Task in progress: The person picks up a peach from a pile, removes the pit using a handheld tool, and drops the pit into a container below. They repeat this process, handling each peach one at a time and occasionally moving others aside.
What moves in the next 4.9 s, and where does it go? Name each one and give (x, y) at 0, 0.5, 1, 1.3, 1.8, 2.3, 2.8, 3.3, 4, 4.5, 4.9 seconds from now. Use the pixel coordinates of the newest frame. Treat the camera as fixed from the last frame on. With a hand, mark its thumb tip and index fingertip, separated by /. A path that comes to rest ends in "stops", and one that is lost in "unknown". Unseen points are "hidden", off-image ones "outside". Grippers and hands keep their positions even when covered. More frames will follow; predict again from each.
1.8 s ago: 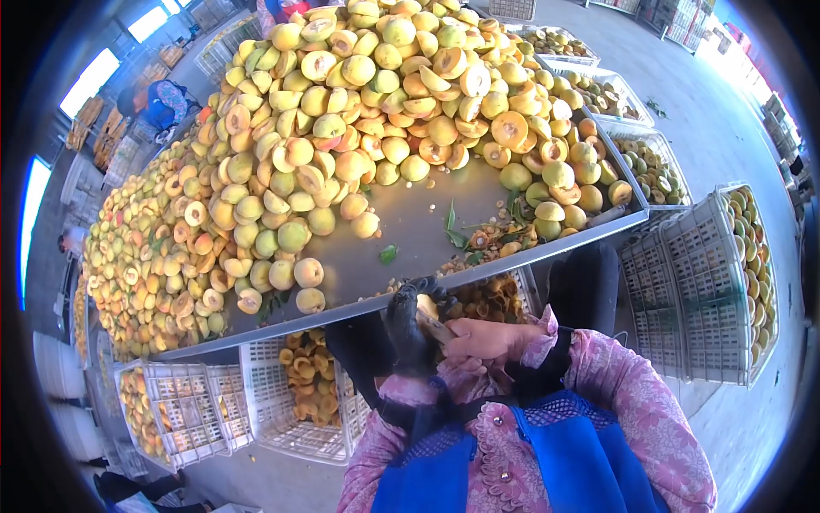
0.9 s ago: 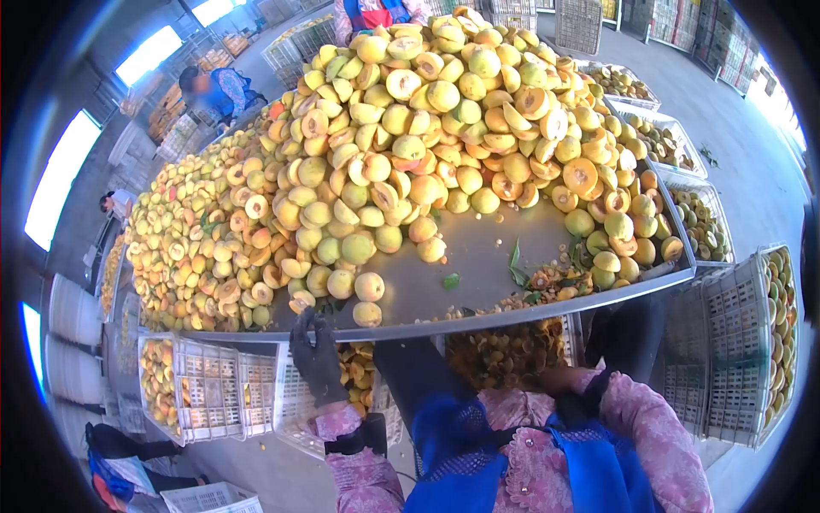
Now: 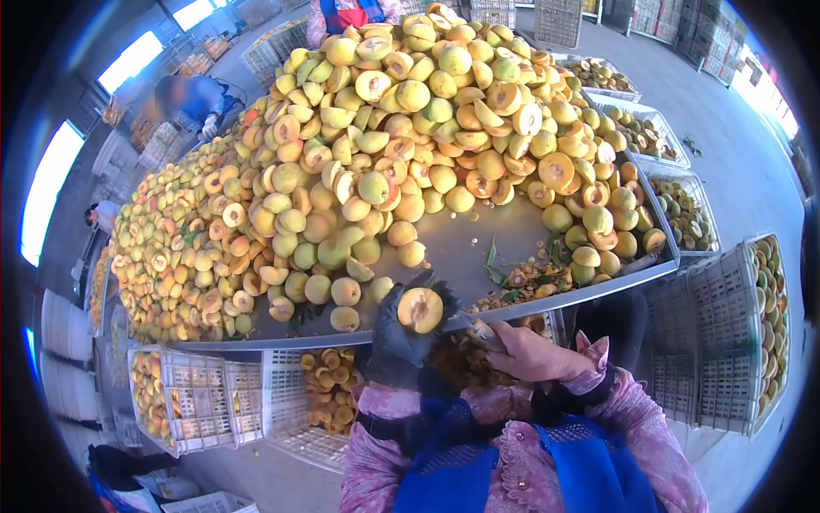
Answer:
metal pitting knife: (482, 331) (480, 329) (477, 336) (476, 339) (468, 341) (468, 343) (467, 351) (466, 358) (464, 360) (461, 354) (459, 354)
yellow peach half: (420, 309) (460, 326) (469, 322) (468, 327) (459, 330) (457, 333) (459, 337) (458, 340) (457, 344) (452, 342) (445, 344)
left hand: (407, 289)/(423, 276) (438, 302)/(467, 291) (446, 302)/(470, 297) (452, 308)/(472, 306) (442, 314)/(459, 305) (445, 319)/(454, 303) (464, 330)/(460, 311) (460, 336)/(454, 314) (458, 336)/(458, 318) (445, 327)/(462, 321) (442, 332)/(444, 313)
right hand: (489, 359)/(494, 338) (490, 360)/(498, 338) (488, 364)/(492, 345) (497, 365)/(497, 347) (487, 370)/(487, 352) (476, 371)/(481, 354) (468, 376)/(476, 362) (468, 384)/(473, 370) (466, 386)/(473, 373) (462, 383)/(471, 367) (463, 380)/(469, 366)

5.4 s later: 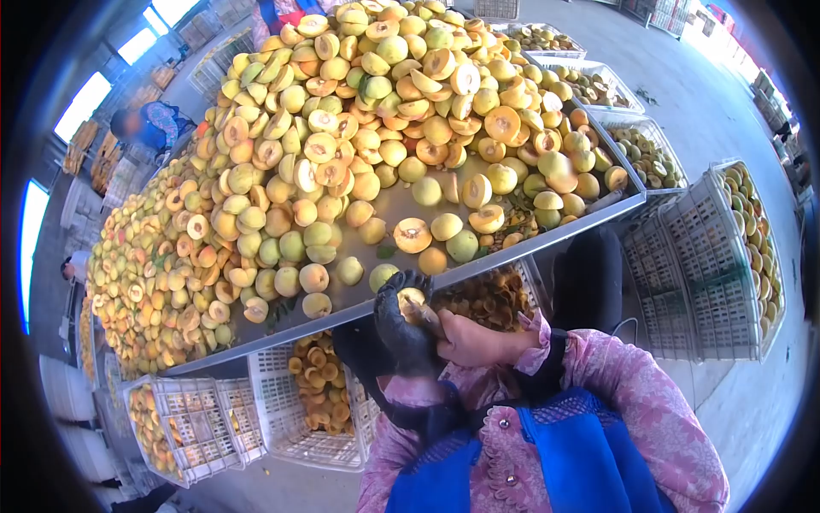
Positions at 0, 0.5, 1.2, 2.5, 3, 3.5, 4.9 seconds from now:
metal pitting knife: (429, 315) (423, 314) (439, 311) (440, 310) (449, 322) (455, 324) (497, 299)
yellow peach half: (411, 304) (403, 310) (406, 309) (424, 303) (436, 304) (443, 306) (354, 317)
left hand: (406, 298)/(404, 278) (381, 292)/(405, 276) (390, 301)/(394, 276) (398, 285)/(423, 272) (450, 307)/(427, 285) (454, 311)/(444, 292) (354, 301)/(351, 290)
right hand: (437, 345)/(442, 327) (438, 339)/(443, 319) (446, 336)/(449, 317) (454, 335)/(457, 318) (462, 338)/(460, 335) (472, 349)/(477, 350) (500, 325)/(495, 320)

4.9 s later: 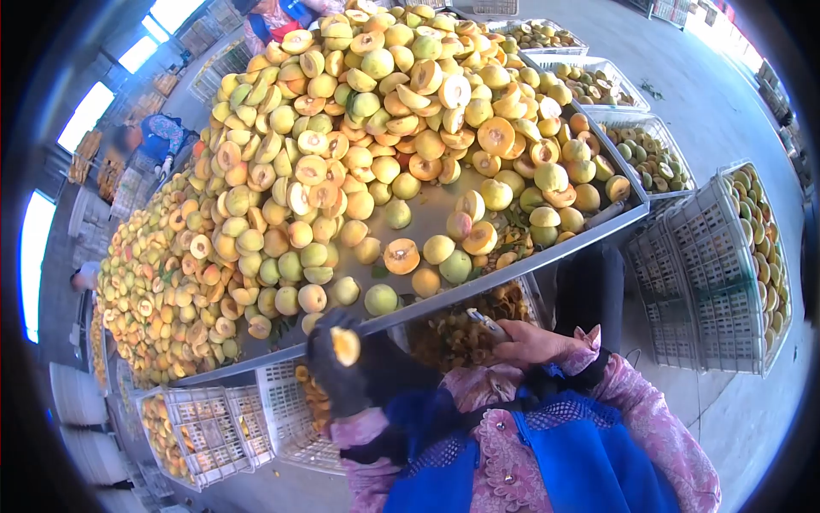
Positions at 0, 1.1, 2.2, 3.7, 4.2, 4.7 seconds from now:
metal pitting knife: (487, 323) (485, 290) (465, 308) (453, 312) (452, 323) (445, 328)
orange peach half with pit: (401, 255) (416, 280) (439, 307) (438, 308) (441, 319) (435, 320)
left hand: (344, 330)/(342, 318) (402, 275)/(418, 259) (434, 296)/(430, 270) (426, 296)/(420, 275) (451, 316)/(437, 289) (435, 315)/(422, 294)
right hand: (489, 350)/(485, 343) (486, 319)/(481, 304) (472, 339)/(483, 321) (456, 337)/(461, 317) (467, 348)/(470, 332) (460, 351)/(460, 336)

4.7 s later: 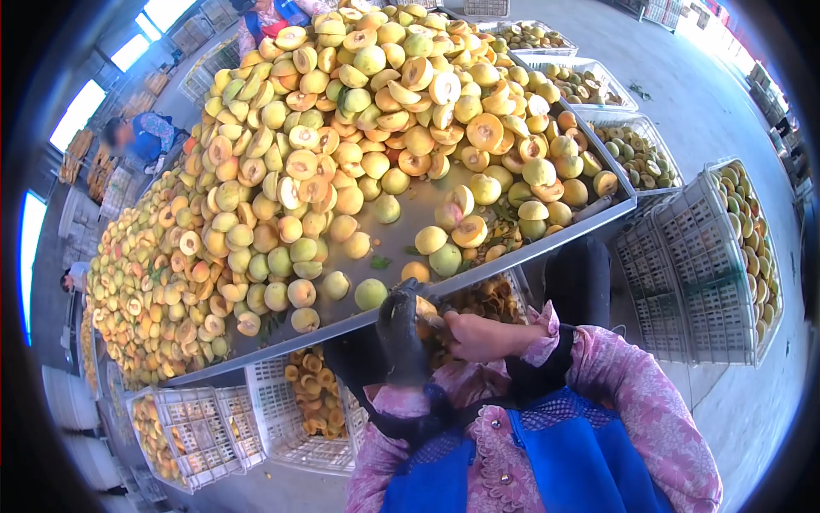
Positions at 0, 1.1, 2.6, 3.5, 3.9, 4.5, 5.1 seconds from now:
metal pitting knife: (436, 321) (424, 343) hidden (449, 319) (456, 302) (445, 321) (438, 323)
green peach half: (370, 294) (370, 294) (370, 294) (417, 311) (433, 312) (413, 316) (420, 320)
left hand: (426, 306)/(413, 286) (400, 307)/(398, 291) (351, 296)/(327, 285) (393, 295)/(415, 271) (439, 315)/(433, 286) (430, 310)/(422, 286) (400, 301)/(416, 281)
right hand: (452, 343)/(451, 329) (437, 370)/(443, 371) (481, 345)/(486, 332) (449, 345)/(452, 335) (454, 330)/(457, 310) (457, 349)/(464, 330) (454, 348)/(461, 333)

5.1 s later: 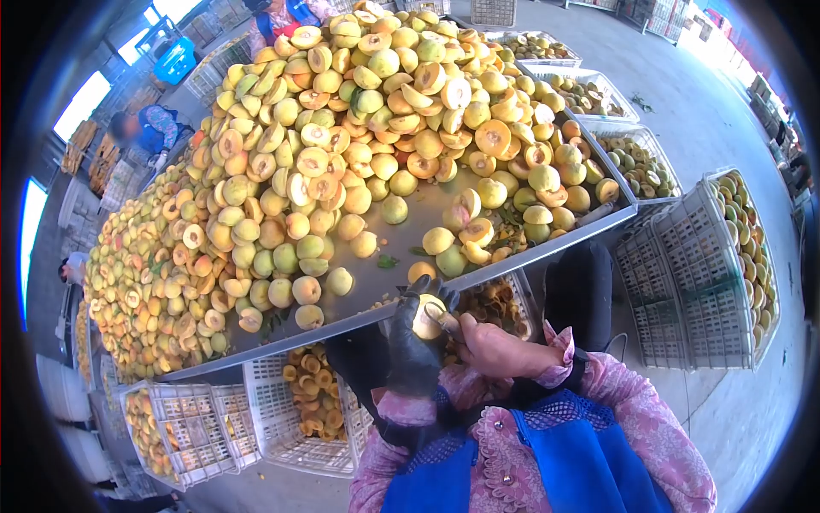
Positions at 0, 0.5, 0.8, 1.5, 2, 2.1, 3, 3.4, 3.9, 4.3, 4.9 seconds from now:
metal pitting knife: (446, 321) (443, 326) (444, 325) (436, 328) (438, 341) (438, 341) (452, 346) (446, 346) (466, 321) (477, 315) (481, 304)
green peach half: (429, 317) (433, 318) (432, 318) (431, 314) (429, 320) (429, 320) (442, 327) (436, 326) (370, 343) hidden hidden
yellow peach half: (437, 240) (437, 240) (437, 240) (437, 240) (437, 240) (437, 240) (437, 240) (437, 240) (437, 240) (437, 240) (413, 264)
left hand: (409, 298)/(425, 279) (424, 302)/(435, 287) (432, 309)/(431, 287) (420, 300)/(425, 294) (414, 304)/(424, 297) (418, 307)/(426, 299) (458, 338)/(457, 311) (443, 322)/(435, 305) (367, 326)/(364, 317) (352, 296)/(340, 279) (439, 259)/(435, 248)
right hand: (461, 346)/(468, 331) (460, 350)/(465, 337) (460, 349)/(463, 334) (451, 355)/(455, 337) (447, 365)/(450, 366) (450, 365)/(454, 364) (466, 366)/(471, 367) (457, 369)/(463, 369) (476, 343)/(478, 329) (488, 334)/(484, 322) (492, 330)/(492, 314)

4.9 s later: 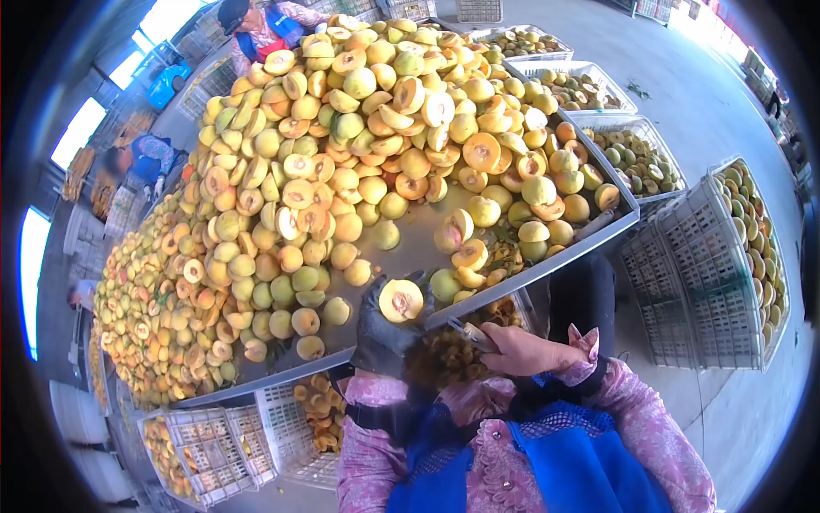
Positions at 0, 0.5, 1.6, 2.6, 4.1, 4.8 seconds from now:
metal pitting knife: (474, 335) (454, 334) (447, 340) (441, 355) (479, 338) (456, 345)
yellow peach half: (401, 300) (426, 330) (427, 340) (424, 333) hidden hidden
orange peach half: (415, 302) (415, 302) (415, 302) (415, 302) (410, 299) (415, 326)
left hand: (426, 295)/(423, 281) (448, 327)/(438, 300) (406, 319)/(428, 300) (441, 337)/(428, 319) (417, 299)/(416, 287) (388, 318)/(412, 298)
right hand: (486, 361)/(486, 343) (466, 363)/(468, 344) (461, 366)/(470, 351) (452, 381)/(455, 377) (493, 357)/(495, 348) (466, 373)/(467, 357)

